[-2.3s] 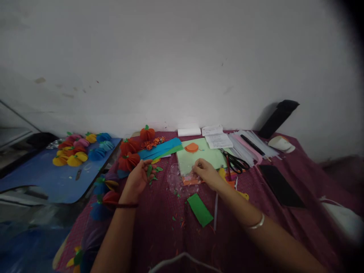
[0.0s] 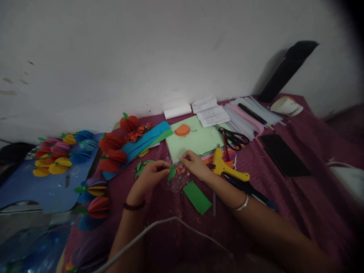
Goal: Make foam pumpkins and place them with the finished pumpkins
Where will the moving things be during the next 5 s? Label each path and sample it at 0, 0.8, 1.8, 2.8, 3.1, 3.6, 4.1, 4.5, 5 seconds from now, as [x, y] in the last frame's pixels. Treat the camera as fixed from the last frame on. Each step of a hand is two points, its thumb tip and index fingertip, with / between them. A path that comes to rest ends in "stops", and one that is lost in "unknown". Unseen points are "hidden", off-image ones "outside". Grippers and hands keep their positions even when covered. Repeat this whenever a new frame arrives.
green foam leaf: [171, 168] [177, 174] [177, 174] hidden hidden hidden hidden hidden hidden
green foam leaf: hidden [140, 164] [167, 167] hidden hidden hidden hidden hidden hidden
left hand: [170, 169]/[171, 169] [140, 166]/[144, 161] [166, 169]/[166, 167] [145, 169]/[142, 168] [141, 165]/[141, 169] [144, 164]/[142, 164] [152, 164]/[152, 162] [142, 174]/[142, 173] [141, 172]/[141, 176]

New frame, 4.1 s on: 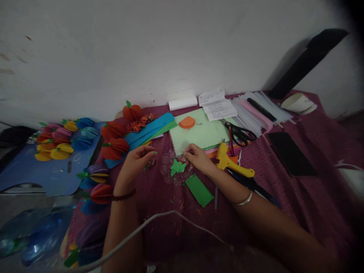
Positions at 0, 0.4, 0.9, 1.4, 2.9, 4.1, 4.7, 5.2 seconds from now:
green foam leaf: hidden [148, 162] [148, 162] [169, 160] hidden hidden hidden hidden
left hand: [156, 154]/[156, 153] [145, 164]/[145, 163] [144, 162]/[143, 166] [169, 164]/[167, 163] [175, 161]/[178, 163] [146, 155]/[149, 151] [148, 158]/[143, 163] [151, 159]/[152, 154]

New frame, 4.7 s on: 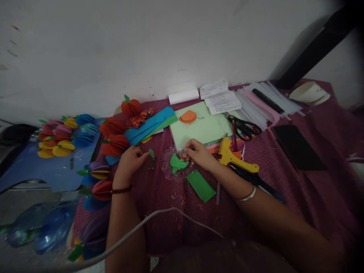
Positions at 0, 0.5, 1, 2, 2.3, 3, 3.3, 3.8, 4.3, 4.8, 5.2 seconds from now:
left hand: [148, 154]/[143, 160] [151, 155]/[152, 151] [151, 154]/[151, 155] [158, 149]/[158, 147] [146, 147]/[147, 147] [146, 155]/[147, 155] [149, 155]/[151, 154] [138, 151]/[140, 152] [138, 150]/[137, 146] [153, 156]/[154, 157] [142, 155]/[144, 153]

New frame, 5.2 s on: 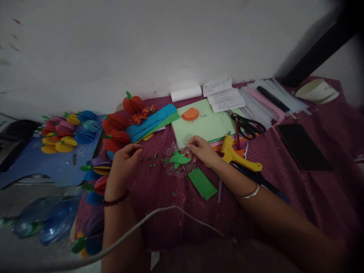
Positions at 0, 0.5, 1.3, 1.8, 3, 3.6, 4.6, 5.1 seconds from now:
small green foam stem: [156, 155] [156, 155] [156, 155] [163, 158] hidden hidden hidden hidden
small green foam stem: [155, 165] [155, 165] [155, 165] [155, 165] [155, 165] [155, 165] [153, 166] [162, 152]
left hand: [143, 151]/[145, 149] [140, 158]/[143, 157] [149, 159]/[151, 159] [159, 159]/[161, 158] [153, 154]/[154, 153] [147, 166]/[148, 168] [154, 166]/[157, 166] [160, 153]/[162, 154]

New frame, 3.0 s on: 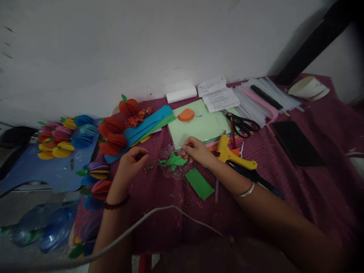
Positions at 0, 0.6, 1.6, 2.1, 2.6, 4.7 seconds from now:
small green foam stem: [151, 168] [151, 168] [151, 168] [158, 154] hidden hidden
left hand: [149, 157]/[151, 156] [145, 168]/[145, 171] [152, 169]/[155, 169] [156, 155]/[159, 156] [152, 156]/[151, 158] [162, 160]/[162, 158]

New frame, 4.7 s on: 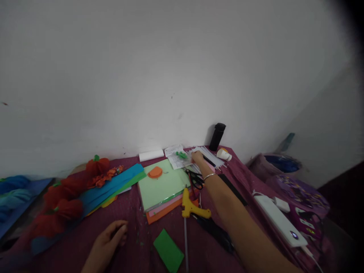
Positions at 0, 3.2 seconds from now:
left hand: [129, 226]/[128, 225] outside

